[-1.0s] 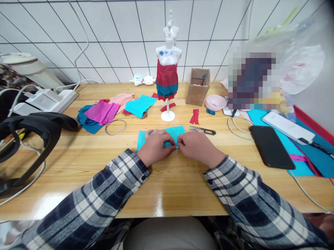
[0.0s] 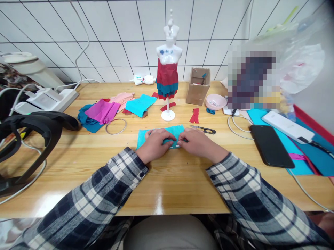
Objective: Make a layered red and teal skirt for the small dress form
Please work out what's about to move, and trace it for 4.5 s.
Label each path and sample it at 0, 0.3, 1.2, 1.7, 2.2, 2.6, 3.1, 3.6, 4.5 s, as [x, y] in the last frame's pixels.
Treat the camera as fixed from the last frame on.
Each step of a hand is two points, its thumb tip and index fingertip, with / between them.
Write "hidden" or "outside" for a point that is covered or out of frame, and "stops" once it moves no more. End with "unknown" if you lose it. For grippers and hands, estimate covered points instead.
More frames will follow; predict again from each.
teal crepe paper strip: [162, 136] [162, 136] [162, 137] [162, 137] [161, 137] [161, 138] [161, 137] [163, 137] [164, 128]
white tape backing strip: [176, 146] [175, 146] [175, 147] [176, 146] [177, 146] [177, 146] [176, 146] [177, 146] [162, 140]
left hand: [172, 142]/[175, 141] [173, 141]/[175, 141] [174, 145]/[176, 141] [174, 146]/[176, 141] [170, 146]/[174, 141] [171, 147]/[175, 141] [170, 147]/[174, 141] [170, 146]/[173, 141] [147, 125]/[143, 116]
right hand: [179, 141]/[181, 144] [178, 141]/[180, 145] [178, 142]/[180, 145] [182, 145]/[180, 144] [184, 143]/[182, 142] [184, 142]/[183, 140] [184, 142]/[185, 140] [188, 145]/[189, 138] [185, 130]/[185, 126]

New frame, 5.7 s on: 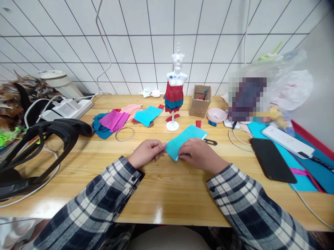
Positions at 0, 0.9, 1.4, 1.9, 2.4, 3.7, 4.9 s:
teal crepe paper strip: [184, 140] [182, 141] [182, 141] [183, 142] [179, 143] [178, 139] [174, 137]
white tape backing strip: [177, 158] [175, 157] [177, 156] [176, 156] [175, 155] hidden [176, 144]
left hand: [167, 144]/[166, 156] [172, 153]/[170, 151] [175, 157]/[170, 152] [171, 157]/[167, 149] [168, 156]/[165, 148] [168, 148]/[168, 151] [173, 152]/[174, 153]
right hand: [180, 156]/[179, 156] [179, 152]/[179, 150] [178, 152]/[179, 150] [179, 152]/[180, 148] [187, 150]/[191, 143] [178, 147]/[176, 148] [175, 150]/[174, 150]

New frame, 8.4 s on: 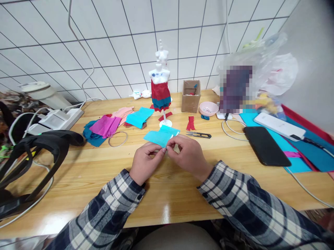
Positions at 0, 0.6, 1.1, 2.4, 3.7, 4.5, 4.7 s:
teal crepe paper strip: [162, 136] [162, 137] [162, 137] [152, 138] [166, 143] stops
white tape backing strip: [170, 138] [170, 139] [171, 139] [184, 132] [188, 133] stops
left hand: [165, 150]/[165, 154] [165, 151]/[164, 155] [165, 150]/[165, 155] [130, 146]/[133, 143] [146, 158]/[150, 157] [147, 156]/[148, 157] [148, 155]/[147, 156]
right hand: [169, 148]/[168, 149] [169, 149]/[168, 151] [170, 148]/[169, 150] [194, 128]/[191, 123] [171, 154]/[171, 151] [169, 150]/[172, 152] [168, 149]/[172, 151]

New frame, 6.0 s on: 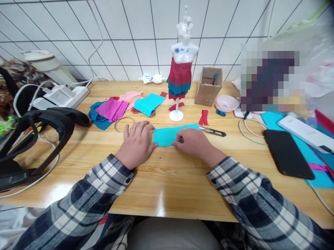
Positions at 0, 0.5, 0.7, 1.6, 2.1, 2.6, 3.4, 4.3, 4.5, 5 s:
teal crepe paper strip: [173, 135] [174, 134] [175, 134] [174, 132] [186, 129] [179, 155] [184, 164] [177, 157] stops
left hand: [157, 142]/[155, 129] [175, 171]/[172, 145] [175, 171]/[171, 143] [171, 163]/[169, 154] [184, 141]/[185, 131] [178, 144]/[178, 148] [181, 151]/[178, 152] [176, 146]/[176, 148] stops
right hand: [174, 142]/[180, 144] [174, 142]/[180, 143] [179, 143]/[183, 142] [189, 138]/[189, 138] [181, 143]/[178, 137] [183, 139]/[182, 138] [180, 142]/[180, 140] [180, 145]/[179, 147] stops

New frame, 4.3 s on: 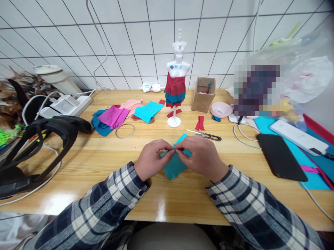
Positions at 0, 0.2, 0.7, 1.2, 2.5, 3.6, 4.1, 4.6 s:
right hand: [178, 150]/[177, 151] [179, 150]/[177, 151] [178, 150]/[178, 151] [175, 150]/[173, 151] [173, 150]/[170, 148] [175, 149]/[175, 150] [176, 147]/[174, 148] [174, 149]/[169, 148]

